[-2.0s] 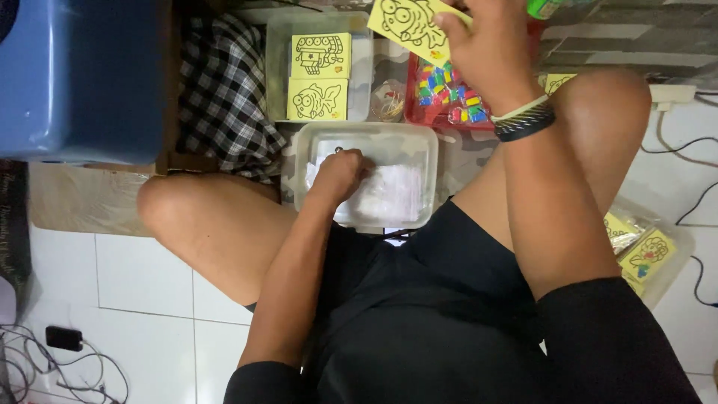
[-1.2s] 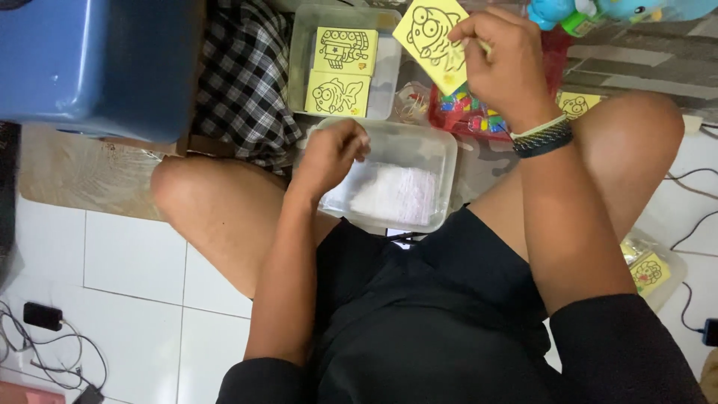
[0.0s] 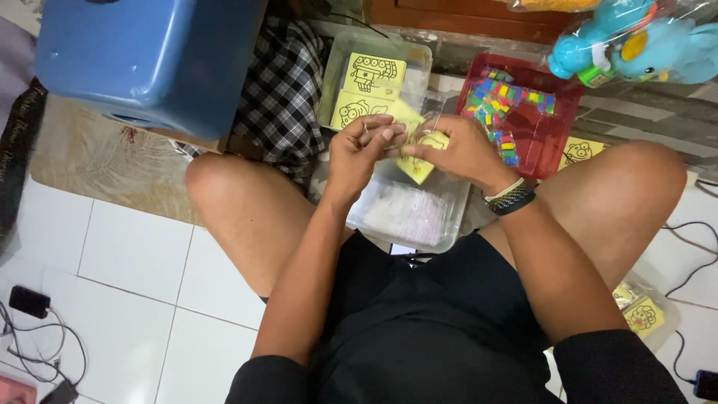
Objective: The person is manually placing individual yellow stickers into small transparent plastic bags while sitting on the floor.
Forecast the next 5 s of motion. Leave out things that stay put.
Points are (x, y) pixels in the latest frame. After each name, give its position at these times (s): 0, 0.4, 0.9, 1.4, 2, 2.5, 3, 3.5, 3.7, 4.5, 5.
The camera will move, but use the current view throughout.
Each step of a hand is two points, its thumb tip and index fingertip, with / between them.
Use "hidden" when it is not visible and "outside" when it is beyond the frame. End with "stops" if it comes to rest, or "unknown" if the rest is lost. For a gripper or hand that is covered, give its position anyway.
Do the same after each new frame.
yellow fish sticker card: (417, 146) (417, 158) (476, 70) (435, 90) (426, 108) (403, 153) (401, 170) (400, 146) (396, 142) (398, 140) (417, 149)
small transparent plastic bag: (412, 135) (411, 131) (386, 155) (407, 145) (409, 141) (405, 151) (401, 163) (406, 128) (400, 123) (402, 124) (421, 140)
strip of multicolored packets: hidden hidden hidden hidden hidden hidden hidden hidden hidden (511, 95) (454, 97)
left hand: (389, 130)/(390, 117) (399, 141)/(399, 127) (392, 139)/(388, 131) (412, 149)/(410, 140) (406, 147)/(407, 140) (408, 153)/(403, 149) (411, 156)/(410, 137) (395, 147)/(395, 134) (390, 143)/(389, 132) (390, 143)/(387, 130) (407, 152)/(404, 143)
right hand: (412, 147)/(417, 137) (419, 142)/(420, 144) (494, 89)/(508, 58) (441, 115)/(445, 93) (447, 124)/(454, 66) (419, 141)/(416, 123) (414, 157)/(414, 143) (502, 109)/(508, 99) (495, 141)/(513, 115) (522, 87)/(522, 78) (465, 101)/(465, 92)

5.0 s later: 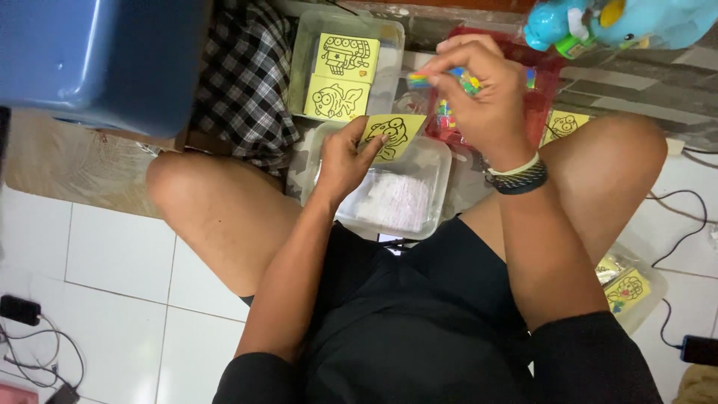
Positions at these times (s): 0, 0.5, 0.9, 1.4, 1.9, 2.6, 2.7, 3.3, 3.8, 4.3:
yellow fish sticker card: (392, 137) (390, 139) (388, 134) (360, 113) (357, 116) (359, 119) (361, 120) (390, 133) (391, 138) (381, 130)
small transparent plastic bag: (395, 128) (393, 129) (390, 124) (359, 94) (359, 96) (362, 99) (364, 100) (392, 127) (393, 129) (387, 112)
strip of multicolored packets: (420, 81) (409, 110) (398, 145) (381, 125) (378, 128) (380, 131) (379, 133) (395, 142) stops
thin wooden stick: hidden hidden hidden hidden hidden (421, 99) (432, 80) (420, 104) (412, 110) hidden
left hand: (381, 141)/(377, 132) (381, 142)/(380, 129) (381, 139)/(380, 128) (352, 117)/(350, 114) (349, 116)/(348, 110) (353, 120)/(348, 125) (354, 122)/(349, 129) (378, 137)/(371, 126) (383, 141)/(380, 135) (374, 131)/(375, 119)
right hand: (432, 84)/(430, 75) (422, 105)/(420, 99) (424, 97)/(422, 76) (411, 137)/(410, 125) (412, 129)/(406, 130) (428, 96)/(420, 87) (444, 82)/(436, 76) (433, 97)/(429, 87) (423, 102)/(419, 90) (426, 89)/(436, 48)

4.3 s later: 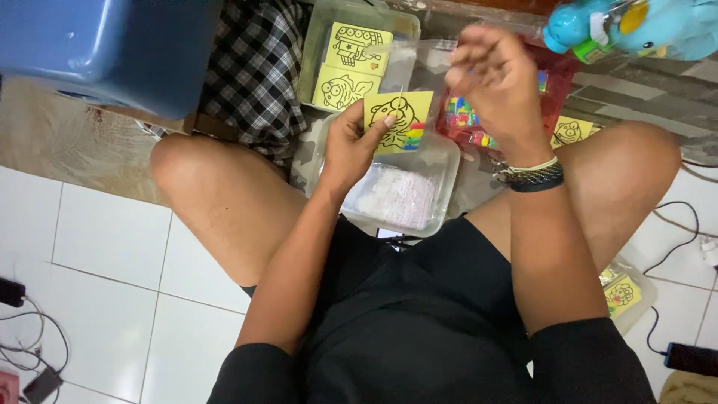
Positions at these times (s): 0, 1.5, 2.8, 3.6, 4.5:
yellow fish sticker card: (397, 121) (385, 123) (389, 109) outside (549, 245)
small transparent plastic bag: (404, 103) (387, 109) (391, 106) outside (549, 245)
strip of multicolored packets: (414, 137) (404, 137) (420, 120) outside hidden
left hand: (390, 122)/(391, 110) (374, 108)/(373, 88) (370, 106)/(365, 108) (405, 169)/(399, 142) (389, 180)/(391, 158)
right hand: (449, 81)/(463, 38) (420, 108)/(415, 67) (414, 101)/(418, 92) (688, 288)/(697, 294) (560, 257)/(566, 256)

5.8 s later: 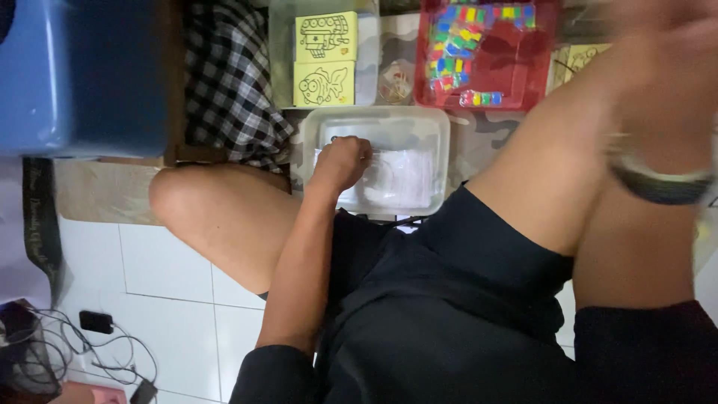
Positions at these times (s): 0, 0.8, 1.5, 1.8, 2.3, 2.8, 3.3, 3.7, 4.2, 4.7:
small transparent plastic bag: (365, 168) (361, 108) (363, 99) (360, 103) (218, 62) (219, 55) (223, 60) (227, 55) (234, 57) (238, 53)
yellow fish sticker card: (323, 84) (323, 84) (323, 84) (323, 84) (323, 84) (323, 84) (323, 84) (323, 84) (323, 84) (344, 40)
left hand: (362, 163)/(366, 159) (358, 134)/(357, 121) (360, 118)/(357, 106) (364, 129)/(359, 112) (242, 91)/(234, 79) (234, 83)/(223, 68) (227, 81)/(217, 66) (230, 77)/(220, 61) (233, 76)/(223, 63) (250, 81)/(241, 66)

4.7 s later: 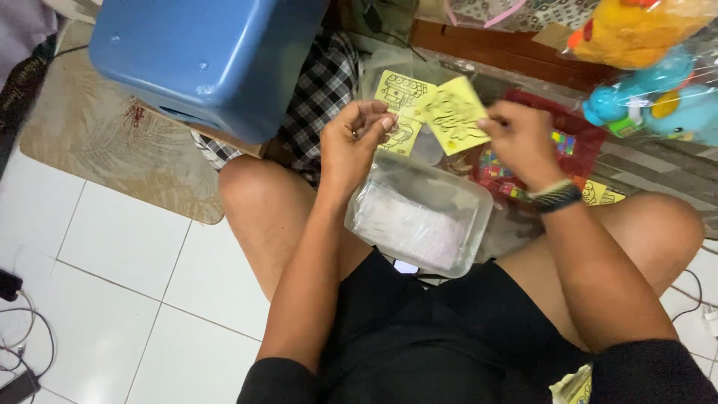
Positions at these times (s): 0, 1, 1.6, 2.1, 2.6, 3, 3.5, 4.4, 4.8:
small transparent plastic bag: (389, 95) (482, 171) (464, 170) (463, 174) (466, 173) (468, 172) (468, 172) (460, 188) (461, 162)
yellow fish sticker card: (454, 114) (525, 108) (506, 119) (492, 135) (497, 131) (478, 148) (454, 166) (443, 190) (441, 173)
left hand: (388, 122)/(384, 106) (468, 193)/(473, 182) (458, 181)/(465, 167) (456, 174)/(458, 166) (460, 175)/(461, 166) (460, 177)/(462, 171) (459, 175)/(460, 171) (461, 176)/(463, 160) (447, 175)/(446, 166)
right hand: (479, 124)/(482, 122) (550, 133)/(599, 96) (539, 133)/(566, 97) (533, 137)/(543, 113) (542, 135)/(557, 110) (523, 144)/(527, 125) (503, 160)/(501, 146) (477, 172)/(479, 168) (537, 127)/(538, 124)

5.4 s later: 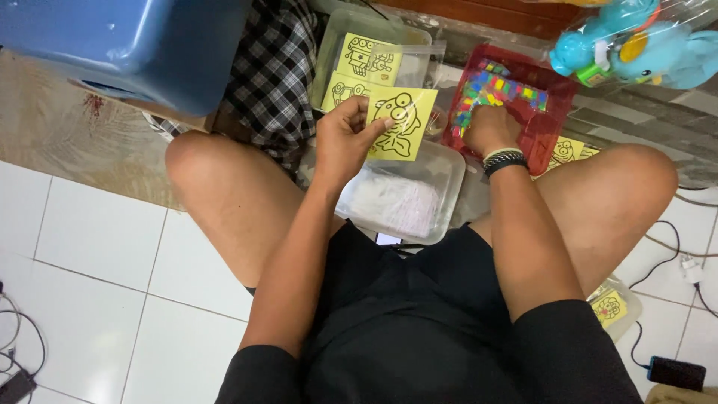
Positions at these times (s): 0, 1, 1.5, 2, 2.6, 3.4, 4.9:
small transparent plastic bag: (404, 104) (416, 119) (424, 126) (422, 126) (400, 91) (395, 84) (420, 119)
yellow fish sticker card: (398, 123) (410, 133) (419, 139) (417, 139) (400, 110) (392, 105) (416, 129)
strip of multicolored packets: hidden (509, 74) (467, 82) (454, 102) (403, 126) (394, 125) (407, 142)
left hand: (397, 119)/(380, 121) (400, 132)/(394, 124) (408, 139)/(404, 127) (405, 139)/(403, 128) (388, 114)/(387, 102) (383, 107)/(380, 99) (399, 131)/(398, 120)
right hand: (472, 131)/(478, 126) (512, 76)/(516, 68) (472, 91)/(480, 69) (463, 107)/(464, 92) (455, 112)/(454, 99) (442, 128)/(435, 125) (494, 76)/(505, 71)

